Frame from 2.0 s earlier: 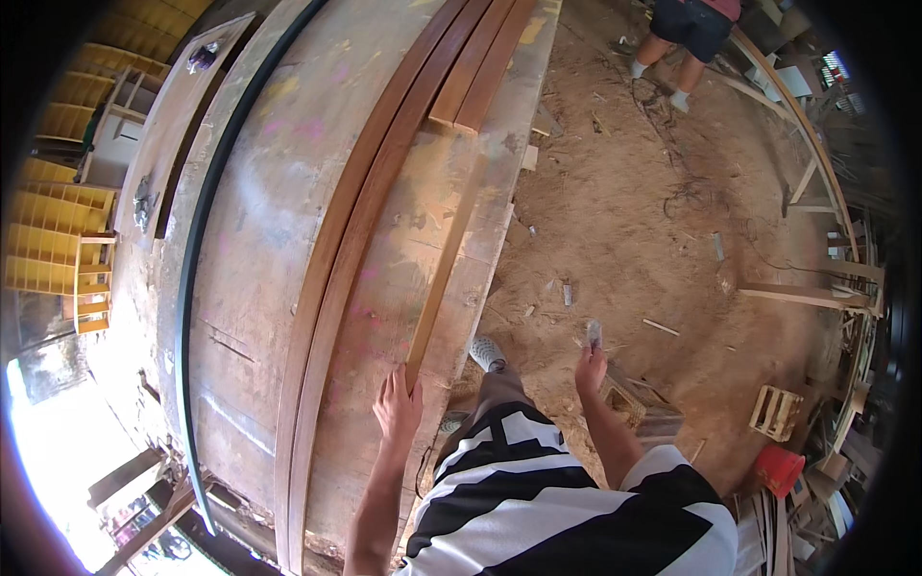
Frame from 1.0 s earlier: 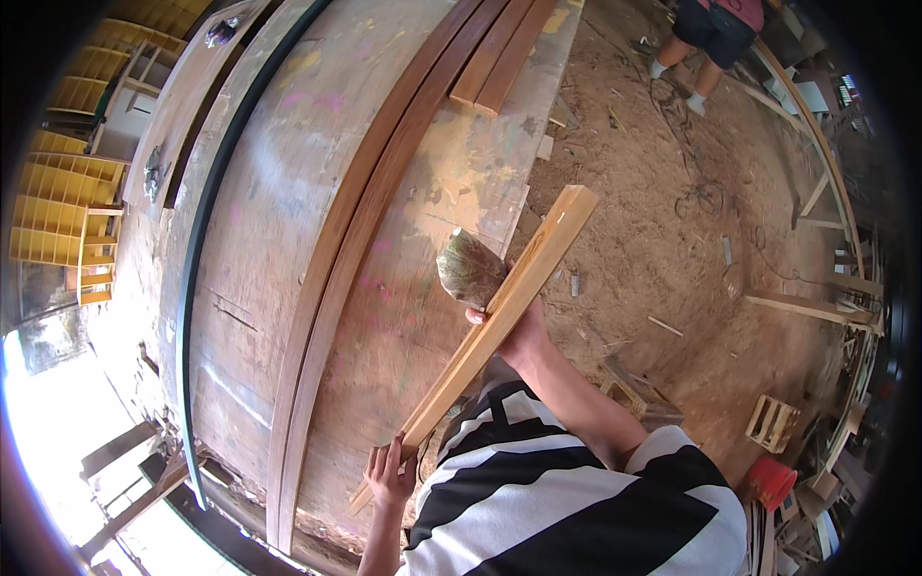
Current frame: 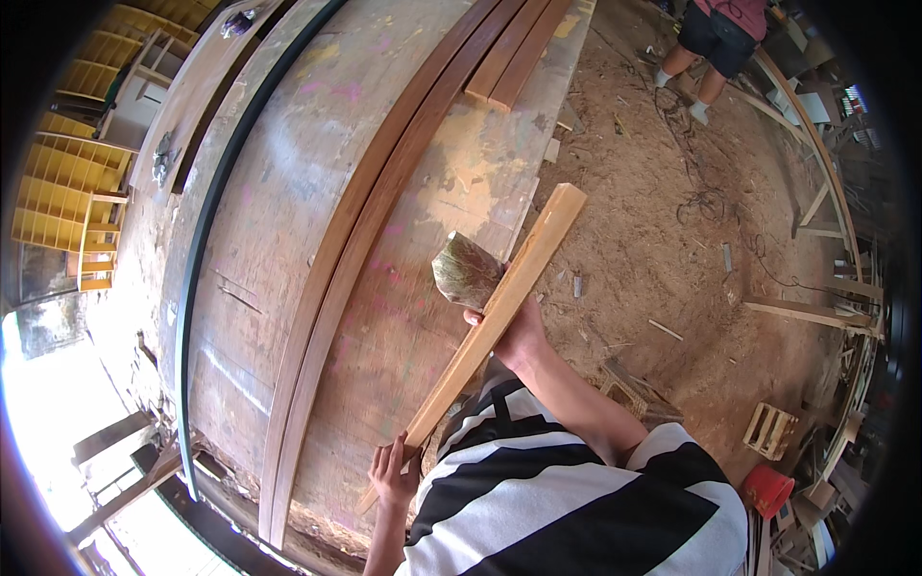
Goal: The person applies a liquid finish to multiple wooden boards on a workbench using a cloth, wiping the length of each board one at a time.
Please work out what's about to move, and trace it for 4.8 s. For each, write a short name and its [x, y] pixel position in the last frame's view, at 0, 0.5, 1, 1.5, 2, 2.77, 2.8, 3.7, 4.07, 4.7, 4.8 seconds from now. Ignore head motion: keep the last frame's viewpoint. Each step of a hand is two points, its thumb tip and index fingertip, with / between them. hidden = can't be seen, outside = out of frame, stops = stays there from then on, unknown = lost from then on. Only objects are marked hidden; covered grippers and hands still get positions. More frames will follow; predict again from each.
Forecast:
light wooden board with a groove: [478, 343] [450, 342] [427, 356] [416, 360] [428, 344] [421, 345] [420, 347] [418, 339] [409, 350] [409, 377] [408, 377]
folded stained cloth pad: [467, 272] [452, 265] [430, 263] [420, 270] [470, 256] [470, 233] [470, 233] [542, 216] [551, 243] [459, 250] [432, 256]
left hand: [415, 450]/[401, 433] [410, 441]/[397, 418] [403, 425]/[397, 410] [420, 435]/[390, 416] [421, 421]/[409, 398] [415, 396]/[404, 375] [416, 396]/[403, 374] [418, 384]/[399, 359] [431, 355]/[411, 326] [410, 453]/[386, 439] [405, 466]/[382, 454]
right hand: [511, 272]/[492, 269] [513, 262]/[485, 260] [475, 265]/[467, 260] [438, 281]/[447, 270] [437, 257]/[452, 249] [436, 240]/[463, 238] [436, 239]/[463, 236] [546, 209]/[553, 205] [563, 233]/[564, 233] [456, 258]/[465, 248] [433, 271]/[439, 258]

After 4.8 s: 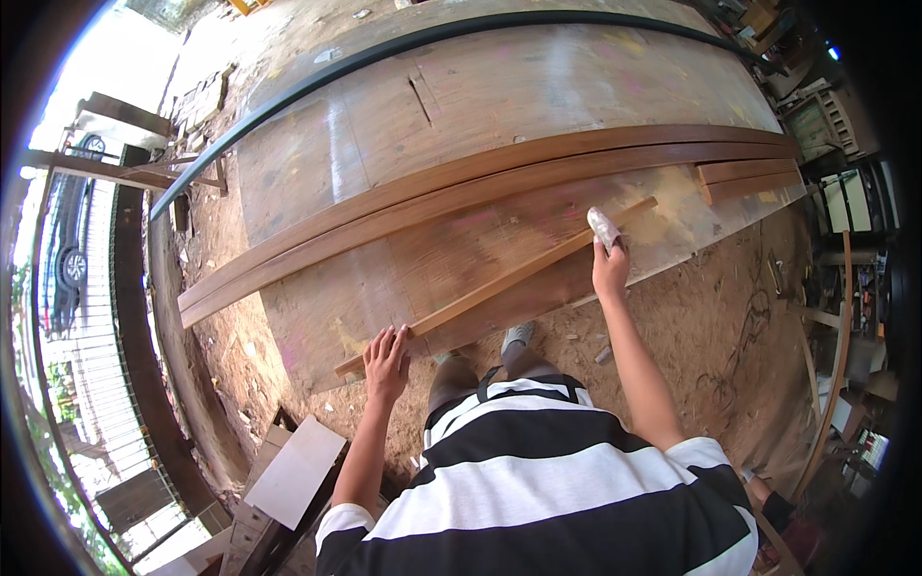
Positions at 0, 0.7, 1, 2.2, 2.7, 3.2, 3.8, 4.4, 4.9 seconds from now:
light wooden board with a groove: [494, 287] [480, 297] [482, 298] [481, 305] [477, 310] [476, 308] [481, 308] [470, 307] [480, 303]
folded stained cloth pad: [604, 228] [498, 276] [477, 299] [357, 373] [371, 367] [391, 353] [364, 366] [391, 347] [444, 313]
left hand: [407, 355]/[405, 326] [364, 369]/[351, 356] [370, 370]/[355, 359] [380, 380]/[361, 370] [382, 381]/[365, 372] [383, 380]/[360, 369] stops
right hand: [598, 236]/[602, 234] [495, 295]/[502, 276] [472, 319]/[481, 295] [369, 392]/[362, 376] [378, 388]/[371, 372] [396, 372]/[391, 358] [381, 382]/[366, 370] [406, 359]/[394, 351] [442, 333]/[440, 310]

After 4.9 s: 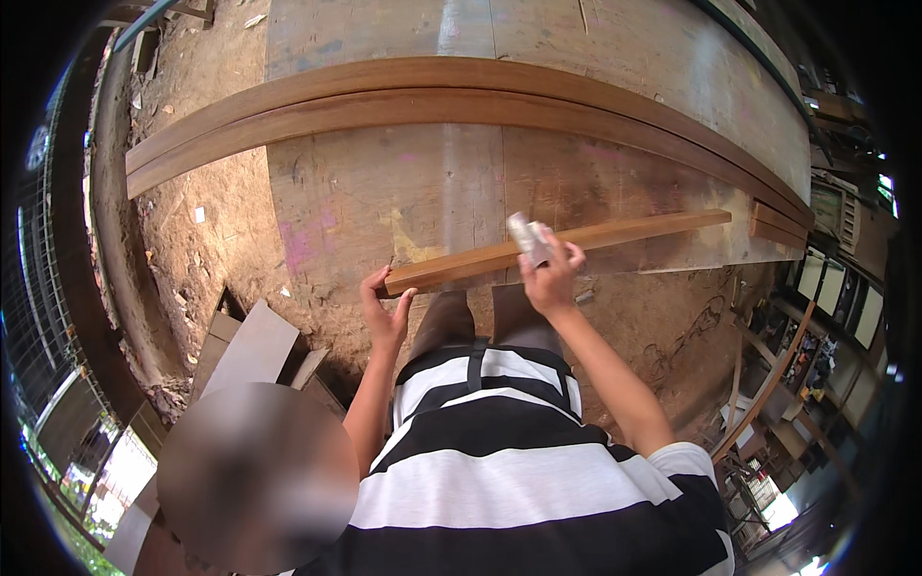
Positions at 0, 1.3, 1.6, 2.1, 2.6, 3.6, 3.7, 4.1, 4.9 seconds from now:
light wooden board with a groove: [568, 239] [557, 240] [561, 237] [564, 235] [560, 233] [551, 226] [554, 226] [550, 226] [546, 227]
folded stained cloth pad: [529, 238] [578, 234] [551, 234] [612, 221] [648, 215] [652, 209] [680, 208] [664, 211] [659, 212]
left hand: [414, 289]/[386, 272] [404, 288]/[379, 271] [394, 289]/[371, 273] [382, 291]/[362, 276] [370, 291]/[351, 278] [359, 289]/[340, 280] stops
right hand: [518, 259]/[526, 233] [566, 249]/[572, 234] [549, 254]/[559, 235] [605, 237]/[608, 225] [640, 227]/[642, 219] [651, 222]/[652, 212] [665, 217]/[668, 209] [665, 219]/[665, 211] [660, 228]/[665, 210]

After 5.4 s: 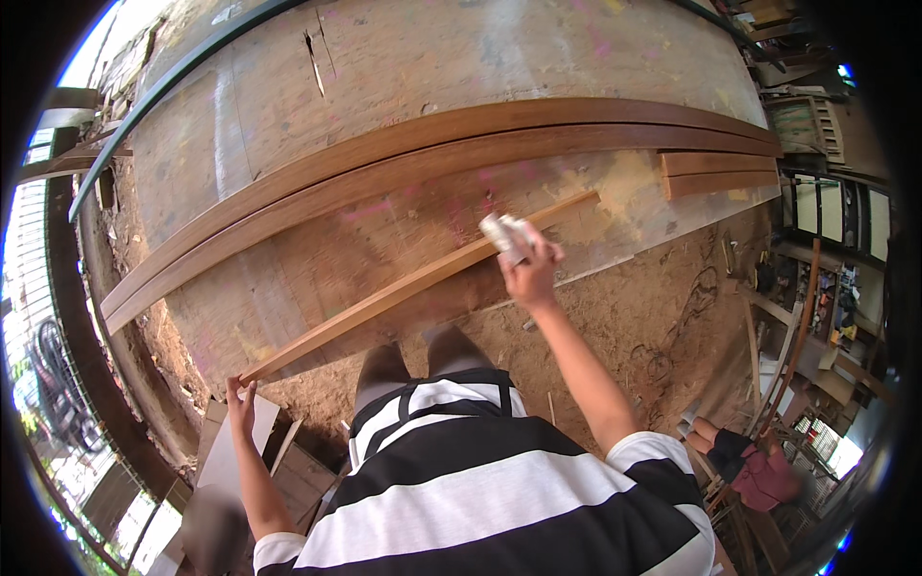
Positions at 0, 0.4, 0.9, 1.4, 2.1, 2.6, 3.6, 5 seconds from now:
light wooden board with a groove: [419, 279] [418, 281] [416, 280] [421, 272] [419, 269] [419, 271] [423, 269] [434, 263]
folded stained cloth pad: [504, 236] [500, 240] [599, 218] [597, 227] [572, 189] [541, 206] [637, 199] [575, 358]
left hand: [252, 381]/[242, 377] [252, 382]/[242, 377] [251, 380]/[241, 375] [250, 376]/[240, 369] [250, 376]/[241, 372] [252, 376]/[242, 369] [252, 376]/[242, 369] [395, 321]/[382, 279]
right hand: [503, 253]/[507, 229] [502, 255]/[506, 228] [625, 219]/[618, 211] [601, 238]/[605, 220] [580, 204]/[573, 190] [547, 223]/[540, 211] [628, 207]/[620, 199] [578, 363]/[580, 358]

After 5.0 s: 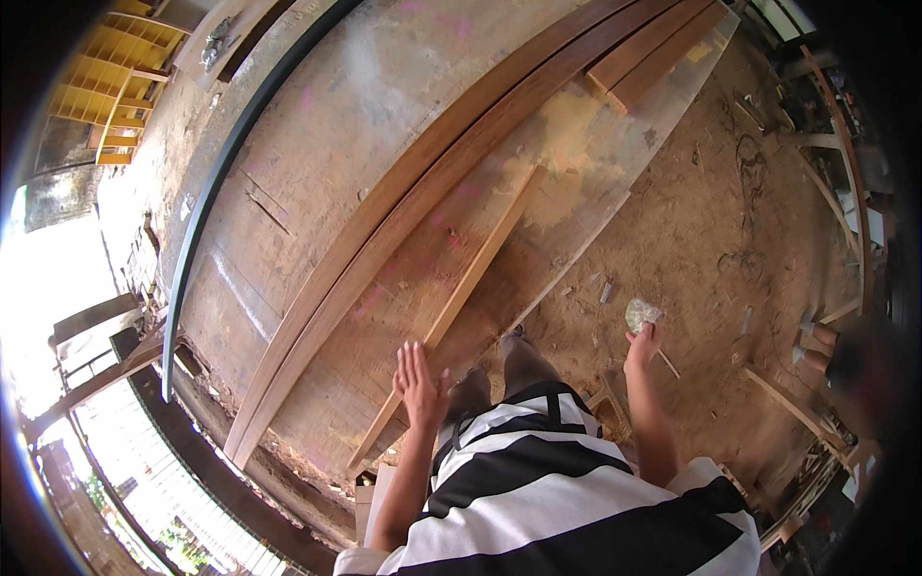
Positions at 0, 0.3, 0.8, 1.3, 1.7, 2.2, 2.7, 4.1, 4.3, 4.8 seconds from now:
light wooden board with a groove: [452, 308] [459, 293] [470, 283] [459, 298] [449, 314] [437, 317] [450, 305] [454, 321] stops
folded stained cloth pad: [643, 315] [634, 339] [648, 364] [633, 289] [619, 391] [601, 313] [502, 231] [500, 221] [513, 201] [532, 175]
left hand: [445, 372]/[415, 344] [497, 293]/[471, 256] [528, 231]/[512, 189] [469, 296]/[466, 267] [420, 364]/[406, 350] [415, 358]/[403, 353] [408, 324]/[406, 326] [499, 315]/[472, 286] stops
right hand: [646, 320]/[650, 312] [638, 342]/[638, 333] [653, 369]/[652, 362] [634, 299]/[637, 294] [617, 391]/[616, 390] [609, 318]/[611, 311] [525, 251]/[520, 243] [531, 230]/[534, 230] [535, 210]/[531, 205] [558, 191]/[559, 192]

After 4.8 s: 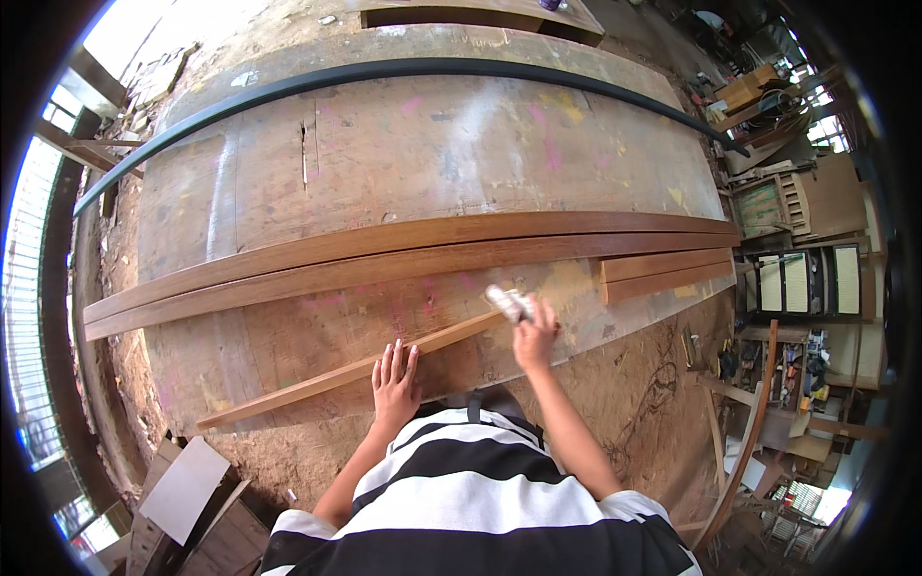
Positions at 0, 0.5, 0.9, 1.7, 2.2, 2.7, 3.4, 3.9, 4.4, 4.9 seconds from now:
light wooden board with a groove: [373, 364] [343, 375] [353, 364] [353, 356] [355, 349] [357, 342] [348, 345] [359, 339] [366, 325] [361, 323]
folded stained cloth pad: [507, 302] [493, 300] [472, 301] [522, 298] [559, 316] [570, 326] [590, 342] [589, 342] [540, 417] hidden
left hand: [414, 385]/[415, 348] [411, 382]/[407, 346] [410, 372]/[408, 339] [398, 365]/[399, 330] [395, 351]/[388, 317] [395, 346]/[386, 308] [488, 320]/[491, 286] [394, 356]/[378, 328] [317, 365]/[304, 334] [288, 377]/[274, 344]
right hand: [517, 326]/[517, 328] [494, 322]/[500, 317] [477, 322]/[482, 320] [520, 314]/[522, 319] [566, 322]/[558, 325] [575, 337]/[568, 337] [599, 348]/[592, 344] [594, 349]/[589, 344] [543, 417]/[543, 415] [498, 492]/[497, 490]

